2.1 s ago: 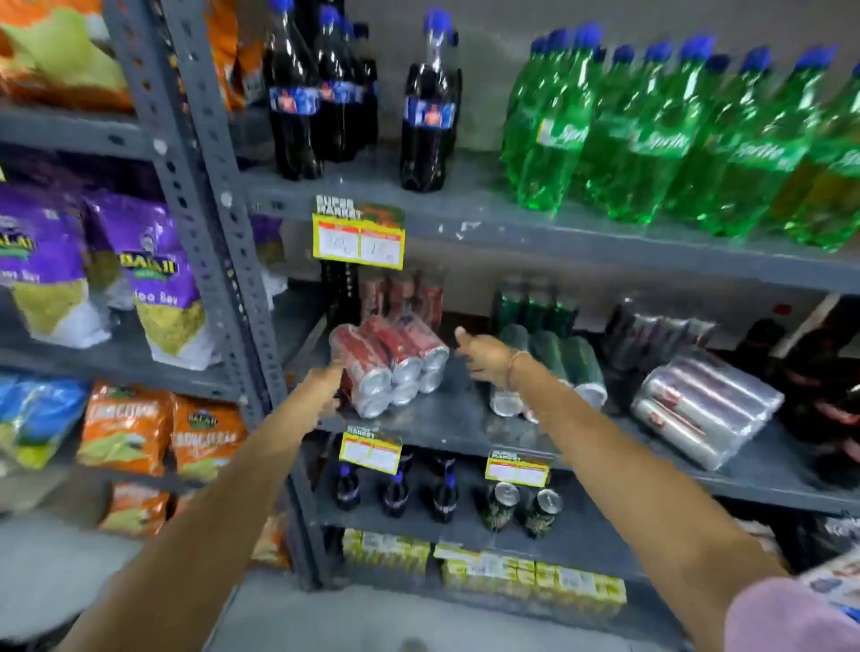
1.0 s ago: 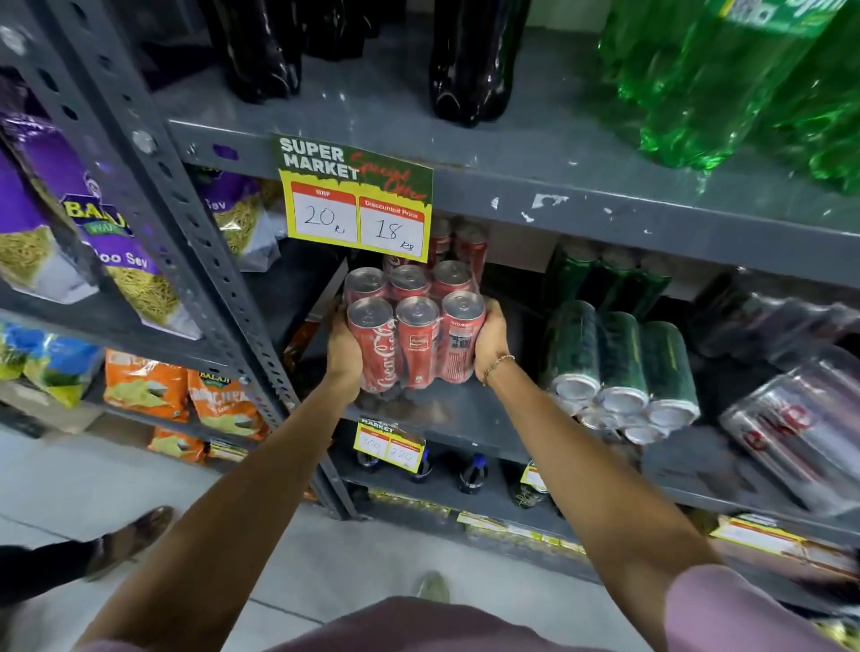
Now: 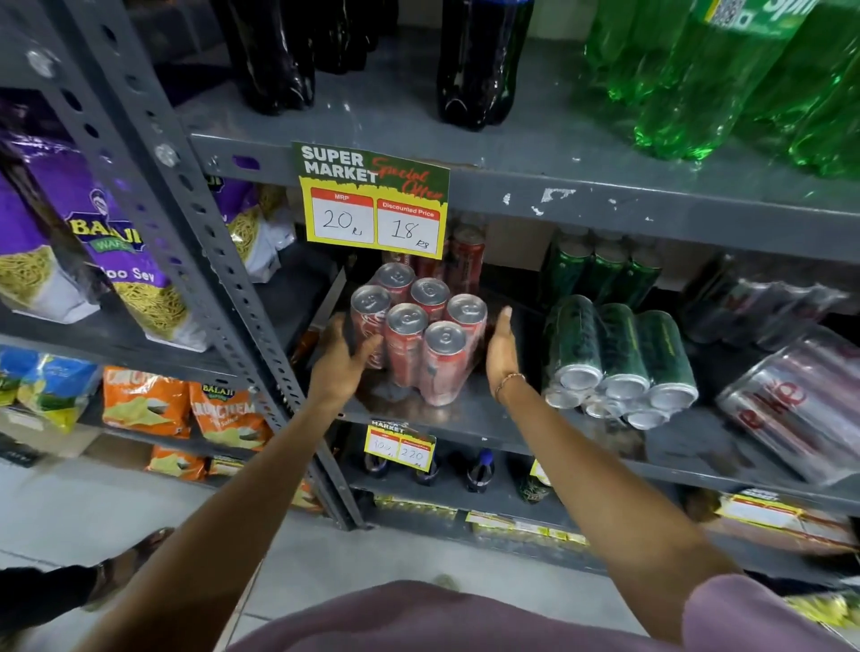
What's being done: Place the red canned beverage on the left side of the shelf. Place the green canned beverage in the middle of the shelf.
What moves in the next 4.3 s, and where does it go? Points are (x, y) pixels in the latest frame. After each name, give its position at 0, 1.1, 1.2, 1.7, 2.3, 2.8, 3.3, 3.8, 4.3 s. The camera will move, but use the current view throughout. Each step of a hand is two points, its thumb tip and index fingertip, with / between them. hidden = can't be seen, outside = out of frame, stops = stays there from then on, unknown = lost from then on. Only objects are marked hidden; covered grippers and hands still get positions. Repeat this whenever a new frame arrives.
green Sprite can six-pack: (617, 360) (617, 360) (617, 360) (617, 360) (609, 359) (598, 350) (611, 349) (606, 346) (622, 358)
left hand: (375, 336)/(346, 320) (362, 314)/(395, 325) (357, 311)/(390, 326) (513, 326)/(510, 302) (555, 316)/(582, 347) (531, 323)/(557, 328) (599, 357)/(530, 341) (653, 387)/(572, 367) (569, 371)/(550, 338)
right hand: (506, 306)/(484, 314) (499, 309)/(461, 316) (496, 317)/(463, 319) (640, 359)/(628, 348) (686, 338)/(644, 354) (670, 324)/(647, 333) (679, 300)/(633, 314) (697, 324)/(645, 332) (655, 400)/(618, 402)

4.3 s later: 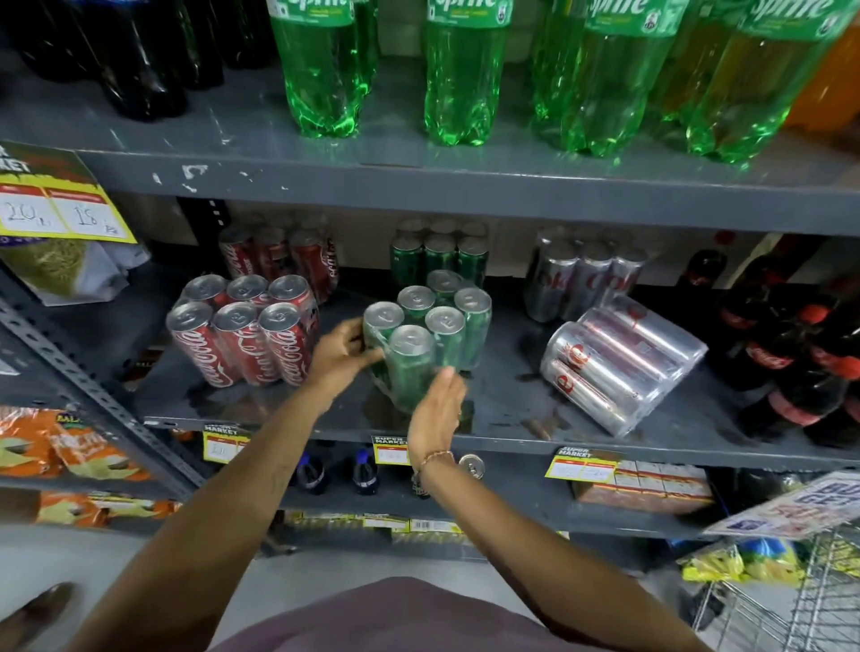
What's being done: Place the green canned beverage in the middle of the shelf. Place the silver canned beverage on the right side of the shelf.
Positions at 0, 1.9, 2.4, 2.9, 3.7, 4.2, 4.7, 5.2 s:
silver Diet Coke can six-pack: (622, 363) (612, 362) (599, 336) (604, 345) (619, 340) (592, 346) (598, 350) (614, 357)
left hand: (385, 354)/(373, 326) (565, 339)/(586, 372) (539, 321)/(556, 322) (545, 328)/(558, 325) (690, 388)/(596, 351) (552, 349)/(534, 330) (541, 333)/(563, 336) (560, 340)/(574, 346)
right hand: (448, 370)/(424, 377) (657, 317)/(640, 330) (665, 297)/(631, 305) (664, 312)/(630, 319) (704, 349)/(644, 349) (671, 342)/(658, 341) (663, 339)/(632, 342) (689, 344)/(651, 352)

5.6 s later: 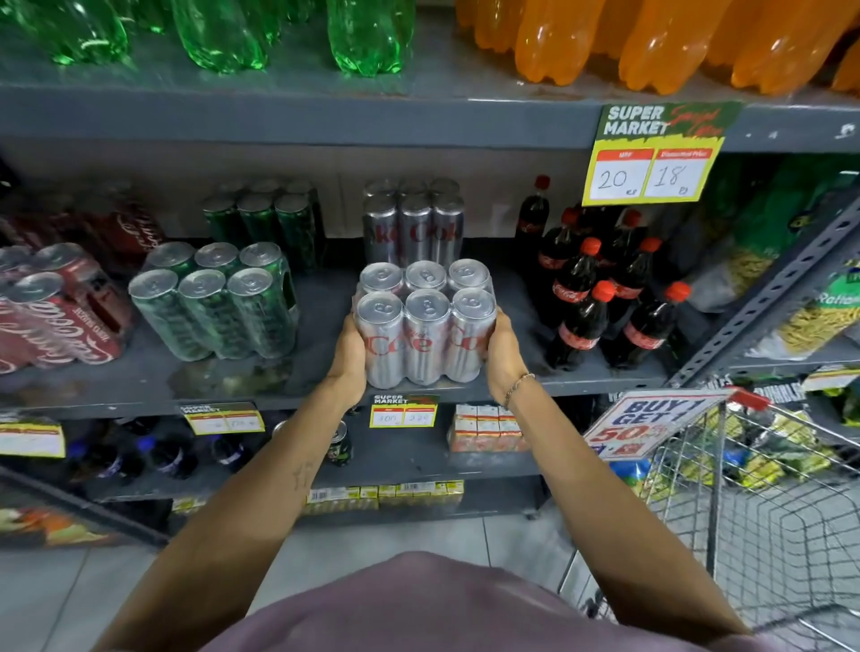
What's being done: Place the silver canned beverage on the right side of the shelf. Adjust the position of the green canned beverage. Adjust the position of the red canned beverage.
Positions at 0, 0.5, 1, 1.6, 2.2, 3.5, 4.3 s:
red Coca-Cola can six-pack: (54, 307) (54, 307) (54, 307) (54, 307) (54, 307) (54, 307) (44, 331)
green Sprite can six-pack: (215, 298) (215, 298) (215, 298) (244, 299) (241, 321) (245, 330) (245, 330)
left hand: (359, 309)/(392, 317) (348, 304)/(385, 306) (111, 266)/(113, 250) (172, 277)/(205, 289) (164, 300)/(202, 308) outside outside
right hand: (490, 309)/(460, 316) (516, 301)/(483, 301) (271, 271)/(267, 270) (315, 265)/(292, 281) (318, 291)/(275, 304) (51, 217)/(85, 222) (53, 284)/(27, 310)

